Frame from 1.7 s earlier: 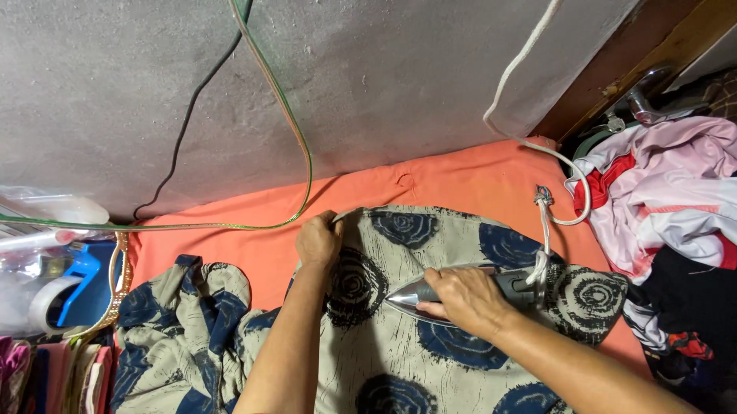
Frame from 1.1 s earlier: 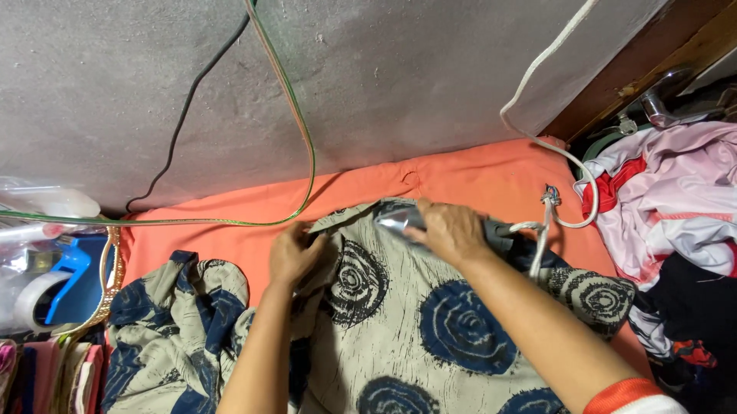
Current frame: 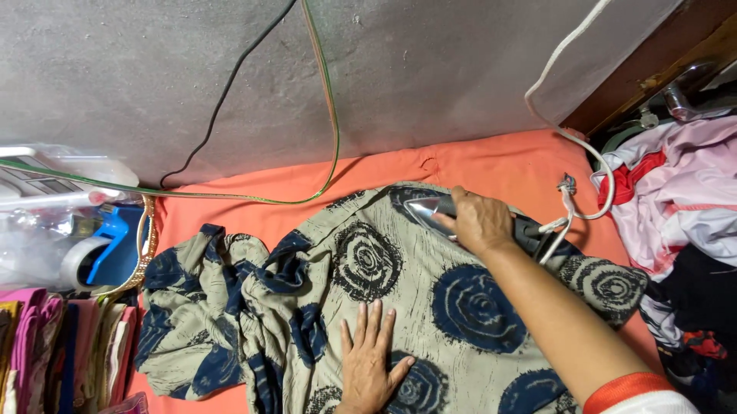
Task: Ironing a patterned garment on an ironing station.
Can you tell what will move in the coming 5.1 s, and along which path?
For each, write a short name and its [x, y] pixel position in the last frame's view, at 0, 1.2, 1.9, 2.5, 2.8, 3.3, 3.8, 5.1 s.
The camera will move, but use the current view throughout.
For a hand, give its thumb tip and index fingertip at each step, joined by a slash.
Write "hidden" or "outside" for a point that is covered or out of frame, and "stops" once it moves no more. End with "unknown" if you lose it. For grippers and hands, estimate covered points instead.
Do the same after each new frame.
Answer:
gray and silver clothes iron: [474, 223] [492, 249] [482, 297] [457, 285] [428, 294] [457, 239] [443, 229] [385, 199]
beige garment with navy swirl pattern: [391, 305] [401, 328] [394, 331] [390, 322] [384, 327] [386, 311] [382, 312] [377, 295]
left hand: [415, 361]/[388, 309] outside/[391, 413] [347, 360]/[333, 339] [320, 368]/[322, 353] [312, 354]/[304, 327] [276, 336]/[269, 316] [308, 281]/[300, 269] [344, 290]/[341, 284]
right hand: [434, 217]/[463, 204] [456, 243]/[468, 227] [441, 299]/[463, 276] [420, 287]/[437, 264] [397, 300]/[410, 278] [422, 235]/[446, 216] [407, 230]/[431, 212] [356, 208]/[369, 186]

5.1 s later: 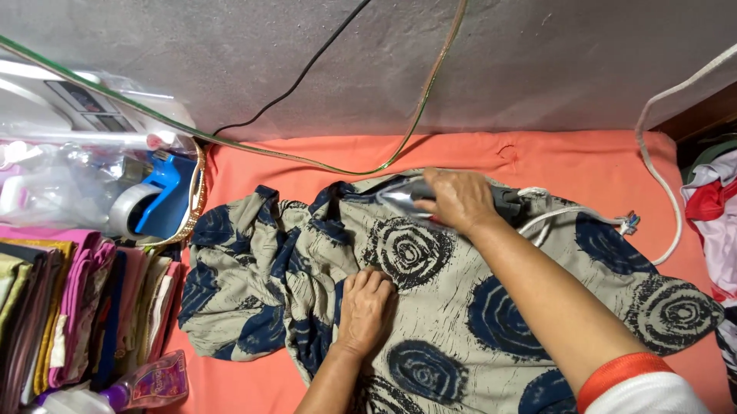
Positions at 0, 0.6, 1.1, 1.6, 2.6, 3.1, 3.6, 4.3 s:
gray and silver clothes iron: [449, 204] [484, 209] [506, 274] [465, 274] [456, 327] [480, 310] [493, 299] [497, 303]
beige garment with navy swirl pattern: [428, 305] [424, 309] [424, 309] [428, 318] [420, 325] [418, 333] [426, 326] [427, 323]
left hand: [393, 293]/[391, 287] [440, 378]/[447, 334] [444, 411]/[455, 377] [363, 334]/[344, 308] [329, 381]/[276, 349] outside outside [405, 361]/[371, 320]
right hand: [416, 208]/[433, 187] [447, 200]/[474, 184] [469, 281]/[484, 258] [427, 280]/[448, 263] [414, 335]/[431, 313] [436, 313]/[456, 288] [456, 300]/[481, 279] [458, 300]/[477, 279]

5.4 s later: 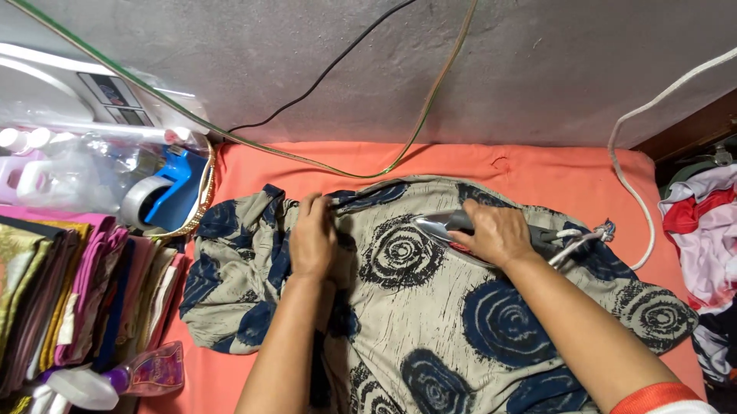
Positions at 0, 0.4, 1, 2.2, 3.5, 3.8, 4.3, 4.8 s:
gray and silver clothes iron: [486, 236] [464, 220] [476, 234] [475, 342] [424, 387] [408, 413] [416, 391] [421, 367]
beige garment with navy swirl pattern: [420, 306] [418, 307] [423, 303] [419, 307] [430, 316] [428, 318] [426, 314] [429, 320]
left hand: [327, 219]/[329, 204] [324, 177]/[324, 174] [354, 255]/[360, 235] [309, 403]/[307, 391] [284, 399]/[284, 397] [267, 324]/[275, 320] [255, 250]/[267, 256] [298, 344]/[256, 338]
right hand: [451, 233]/[470, 216] [430, 220]/[444, 195] [439, 232]/[455, 215] [437, 343]/[456, 327] [397, 402]/[398, 382] outside/[387, 400] [386, 411]/[387, 387] [390, 363]/[403, 349]

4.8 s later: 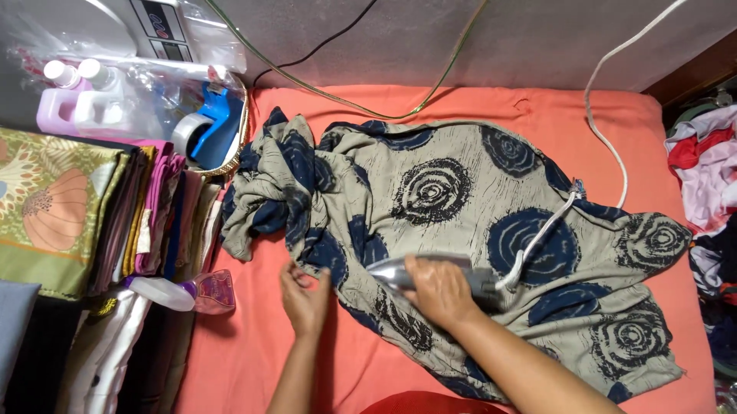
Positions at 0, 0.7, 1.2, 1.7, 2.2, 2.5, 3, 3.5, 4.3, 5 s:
gray and silver clothes iron: [433, 282] [429, 308] [460, 260] [497, 223] [508, 181] [496, 173] [511, 144] [472, 127] [439, 125] [514, 155]
beige garment with navy swirl pattern: [441, 244] [447, 248] [447, 249] [447, 243] [444, 229] [439, 226] [437, 217] [436, 218] [434, 227] [441, 221]
left hand: [322, 266]/[284, 258] [326, 337]/[315, 320] [353, 267]/[360, 246] [376, 228]/[379, 223] [373, 159]/[376, 147] [388, 155]/[381, 130] [377, 120]/[376, 97] [321, 124]/[322, 113] [335, 165]/[326, 141] [410, 201]/[403, 172]
right hand: [405, 278]/[417, 266] [402, 316]/[406, 298] [425, 254]/[441, 242] [462, 214]/[488, 205] [472, 173]/[499, 162] [462, 167]/[487, 155] [478, 137]/[503, 124] [441, 125]/[462, 110] [411, 129]/[425, 110] [484, 145]/[509, 135]

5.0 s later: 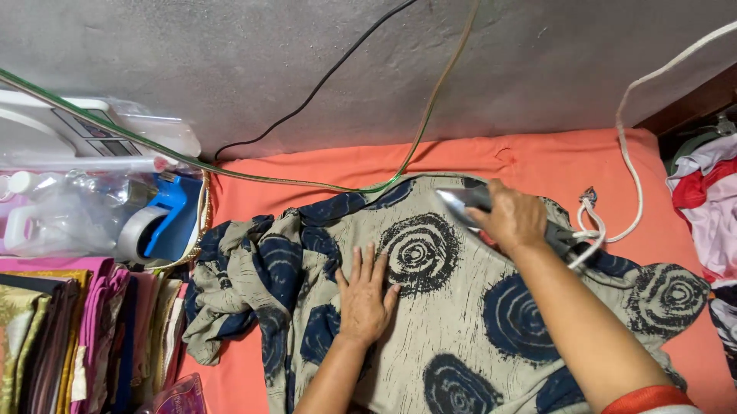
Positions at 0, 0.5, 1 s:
gray and silver clothes iron: [503, 222] [496, 276] [443, 294]
left hand: [396, 286]/[384, 252] [339, 295]/[335, 268] [290, 341]/[251, 330]
right hand: [468, 212]/[495, 198] [456, 282]/[479, 263] [407, 298]/[424, 277]

